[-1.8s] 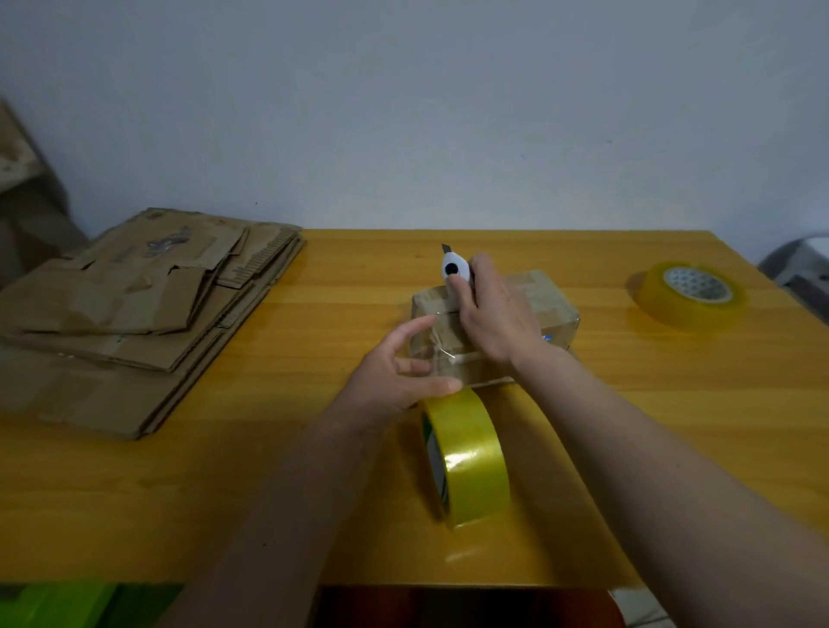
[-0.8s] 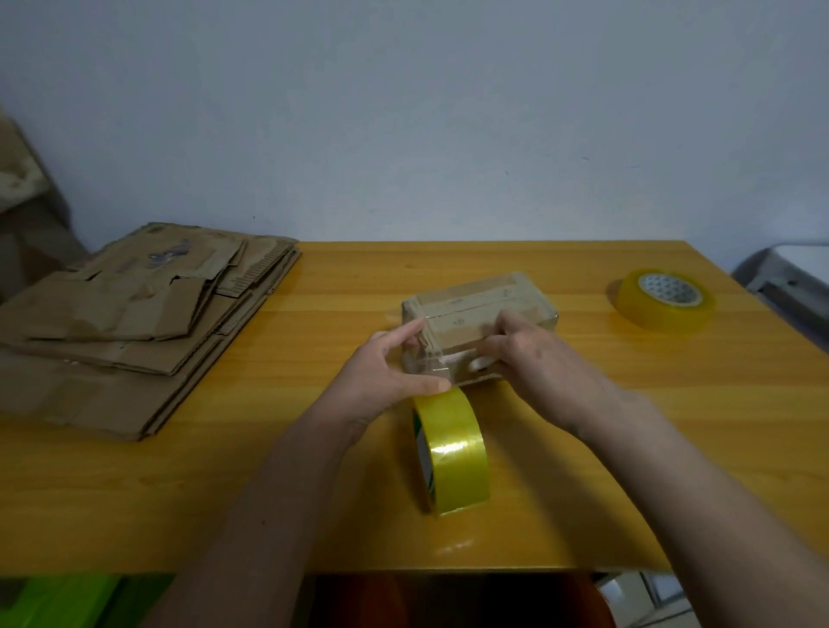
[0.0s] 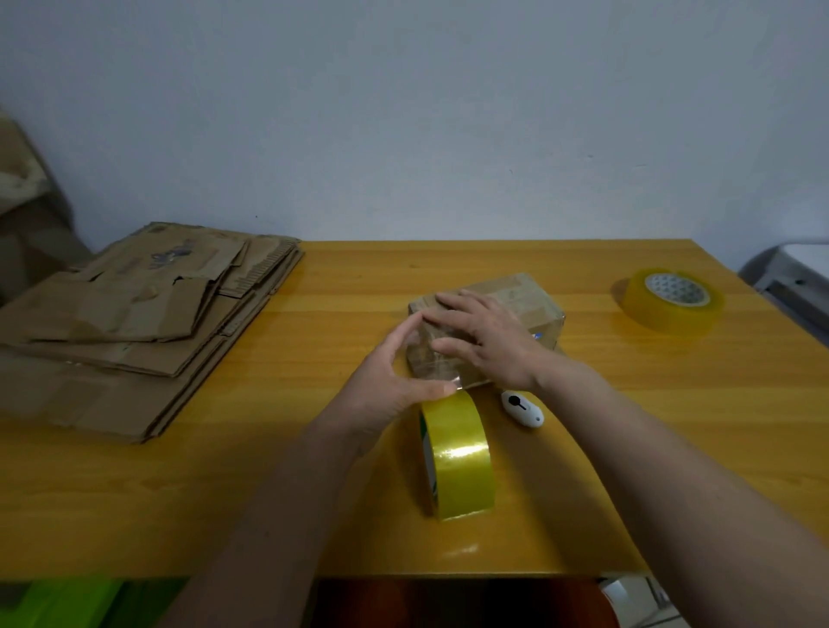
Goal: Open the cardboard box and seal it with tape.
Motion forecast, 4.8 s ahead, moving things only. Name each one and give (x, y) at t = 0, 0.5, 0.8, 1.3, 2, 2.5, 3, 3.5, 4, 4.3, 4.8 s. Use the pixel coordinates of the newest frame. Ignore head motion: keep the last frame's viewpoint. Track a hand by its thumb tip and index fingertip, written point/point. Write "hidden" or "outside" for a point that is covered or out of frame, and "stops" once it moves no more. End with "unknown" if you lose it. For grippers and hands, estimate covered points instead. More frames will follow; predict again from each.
small cardboard box with white label strips: (490, 326) (486, 324) (485, 323) (485, 323) (485, 323) (485, 323) (485, 323) (480, 318) (416, 344) (409, 342) (417, 342)
yellow tape roll with green core: (457, 454) (456, 446) (457, 450) (458, 453) (459, 450) (464, 452) (545, 437) (647, 442) stops
left hand: (464, 390)/(430, 310) (445, 394)/(409, 308) (437, 394)/(397, 312) (437, 402)/(428, 383) (446, 392)/(438, 381) (458, 390)/(460, 380) (530, 383)/(539, 378) (447, 267)/(433, 304) (408, 331)/(407, 319) (392, 336)/(404, 316) (408, 384)/(411, 317)
right hand: (431, 341)/(418, 304) (431, 340)/(424, 302) (425, 373)/(428, 378) (452, 379)/(453, 391) (473, 385)/(475, 393) (474, 389)/(474, 399) (518, 442)/(541, 378) (526, 399)/(555, 336) (475, 290)/(446, 309) (451, 286)/(412, 290) (421, 381)/(420, 315)

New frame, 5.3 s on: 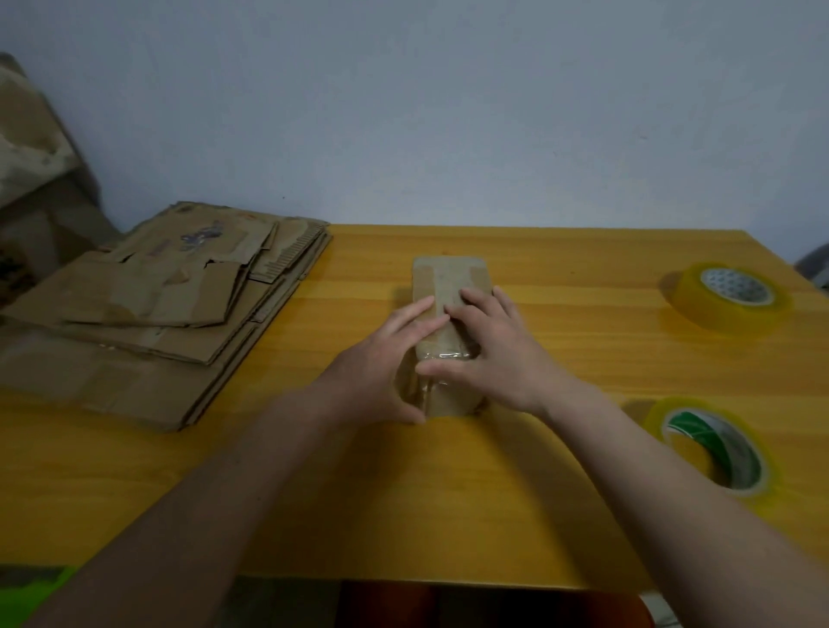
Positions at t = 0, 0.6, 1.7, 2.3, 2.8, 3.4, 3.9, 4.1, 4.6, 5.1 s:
small cardboard box with white label strips: (451, 334) (438, 331) (437, 313) (453, 337) (438, 334) (419, 351) (788, 164) outside outside outside
left hand: (429, 424)/(450, 311) (432, 398)/(447, 318) (445, 347)/(428, 320) (365, 347)/(372, 330) (401, 315)/(378, 287) (371, 337)/(373, 332) (599, 274)/(609, 194) (755, 233)/(727, 169) (800, 190)/(794, 200) (764, 200)/(749, 207)
right hand: (423, 373)/(445, 298) (411, 373)/(440, 299) (460, 327)/(449, 307) (470, 337)/(490, 315) (426, 325)/(413, 284) (423, 336)/(414, 346) (657, 239)/(668, 186) outside outside outside/(824, 219)

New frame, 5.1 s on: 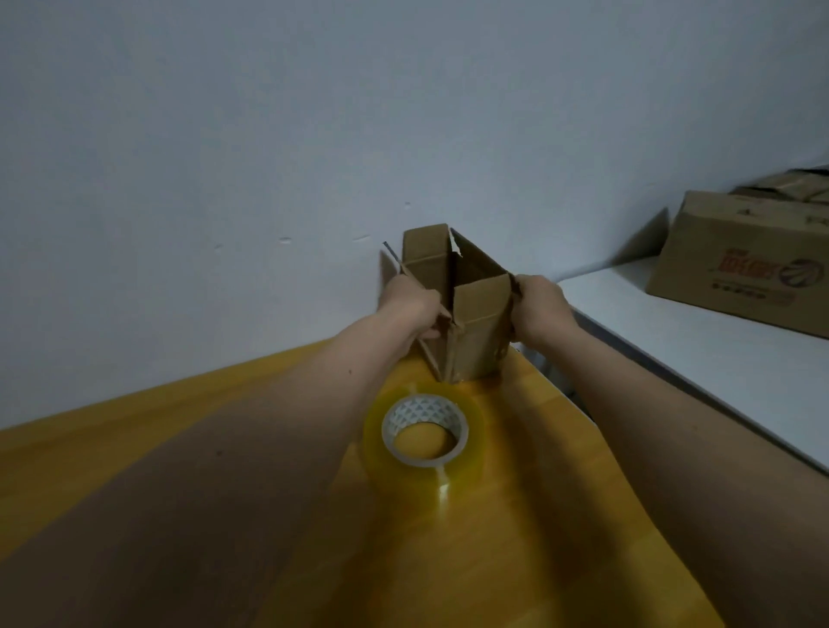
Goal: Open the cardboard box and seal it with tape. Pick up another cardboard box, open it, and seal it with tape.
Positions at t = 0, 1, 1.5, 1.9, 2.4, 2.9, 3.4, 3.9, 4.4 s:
left hand: (433, 294)/(428, 302) outside unknown
right hand: (519, 295)/(500, 302) outside unknown

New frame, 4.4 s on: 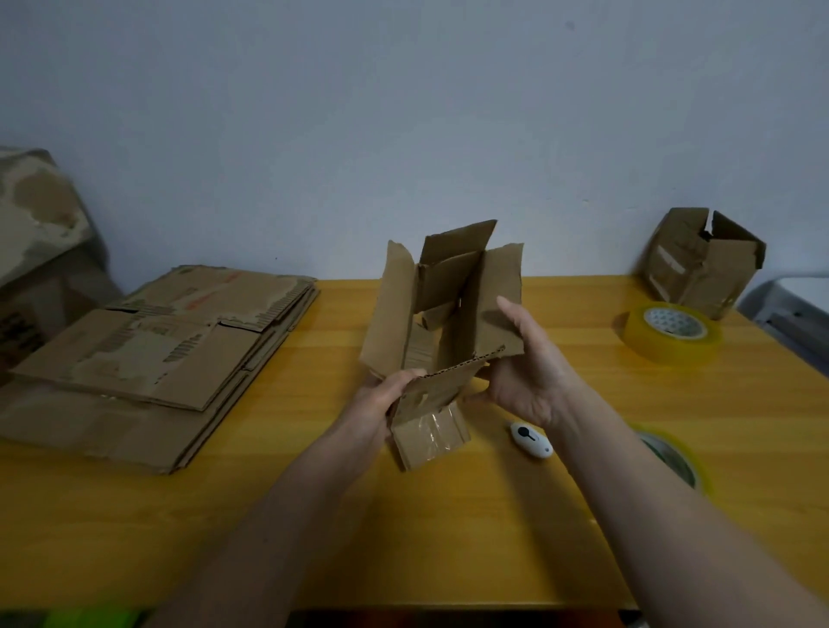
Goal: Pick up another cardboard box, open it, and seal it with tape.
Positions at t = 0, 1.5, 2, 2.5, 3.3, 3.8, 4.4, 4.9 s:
cardboard box with blue print: (440, 339) hidden (454, 367) (442, 384) (430, 392) stops

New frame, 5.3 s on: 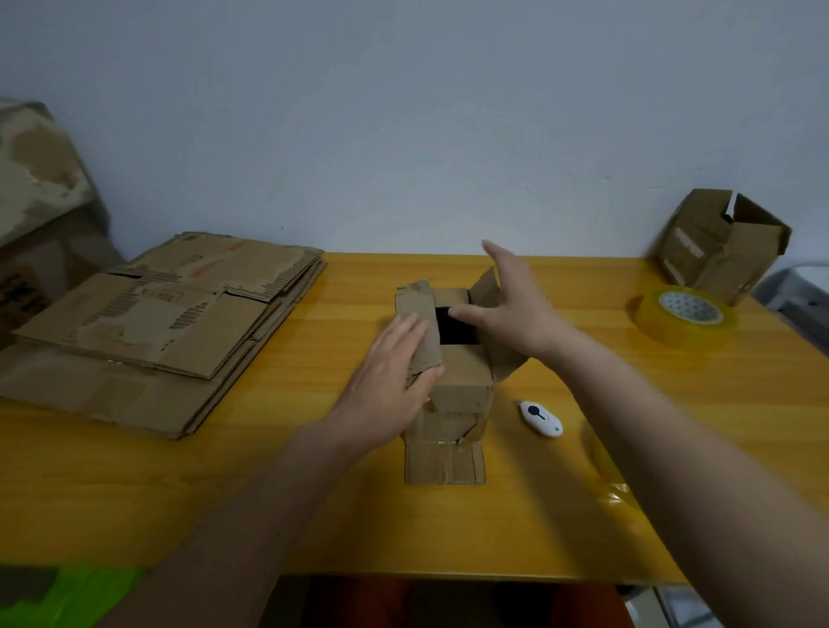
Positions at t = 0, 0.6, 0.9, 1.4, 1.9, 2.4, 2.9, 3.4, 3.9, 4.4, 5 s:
cardboard box with blue print: (449, 366) (443, 380) (449, 388) (466, 391) (476, 382) stops
yellow tape roll with green core: (611, 460) (611, 460) (611, 460) (611, 460) (611, 460) (669, 474) (598, 325) (511, 327) (493, 292) (490, 296) (470, 300)
left hand: (443, 363)/(426, 313) (445, 442)/(438, 346) (458, 425)/(445, 328) (485, 414)/(467, 332) (506, 393)/(482, 327) (499, 357)/(481, 325) (525, 385)/(511, 310) (457, 317)/(458, 324) (422, 310)/(426, 316) (375, 304)/(385, 316) (380, 334)/(389, 335)
right hand: (447, 306)/(482, 242) (451, 351)/(436, 329) (454, 350)/(459, 311) (494, 335)/(487, 334) (530, 326)/(528, 307) (667, 509)/(663, 483) (571, 353)/(575, 327) (526, 353)/(511, 300) (506, 305)/(516, 265) (528, 314)/(538, 252) (500, 288)/(501, 275)

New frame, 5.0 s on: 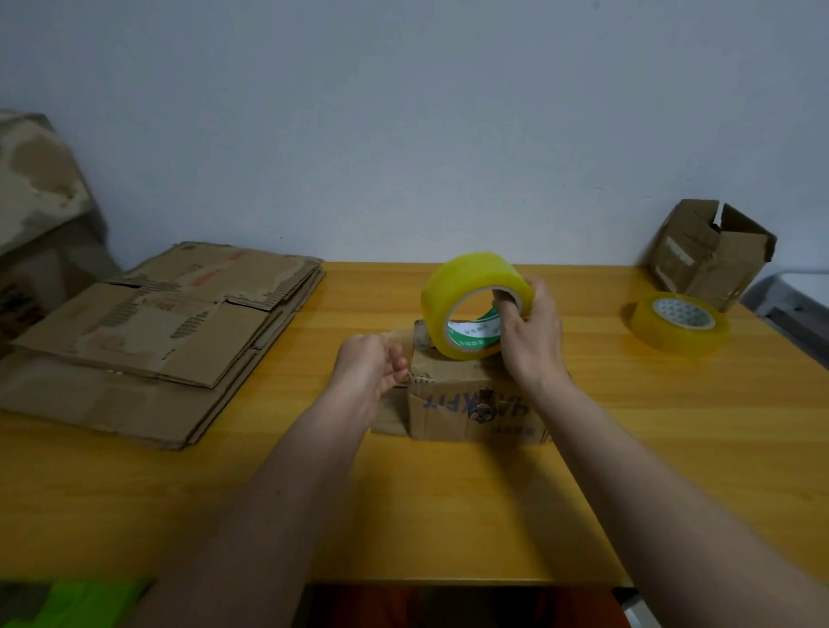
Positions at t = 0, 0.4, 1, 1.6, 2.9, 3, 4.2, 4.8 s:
cardboard box with blue print: (477, 388) (477, 388) (477, 388) (477, 387) (490, 379) (494, 377) (474, 364) (454, 323)
yellow tape roll with green core: (475, 306) (474, 308) (460, 310) (456, 307) (532, 298) (560, 298) (620, 351) (554, 366)
left hand: (384, 341)/(394, 341) (390, 332)/(388, 343) (402, 361)/(393, 368) (481, 381)/(426, 314) (494, 391)/(439, 302) (497, 393)/(442, 301) (470, 371)/(460, 299) (448, 354)/(483, 307)
right hand: (502, 294)/(503, 282) (490, 303)/(505, 277) (474, 312)/(484, 303) (477, 312)/(488, 323) (536, 291)/(547, 285) (562, 285)/(571, 273) (609, 359)/(606, 330) (503, 360)/(490, 371)

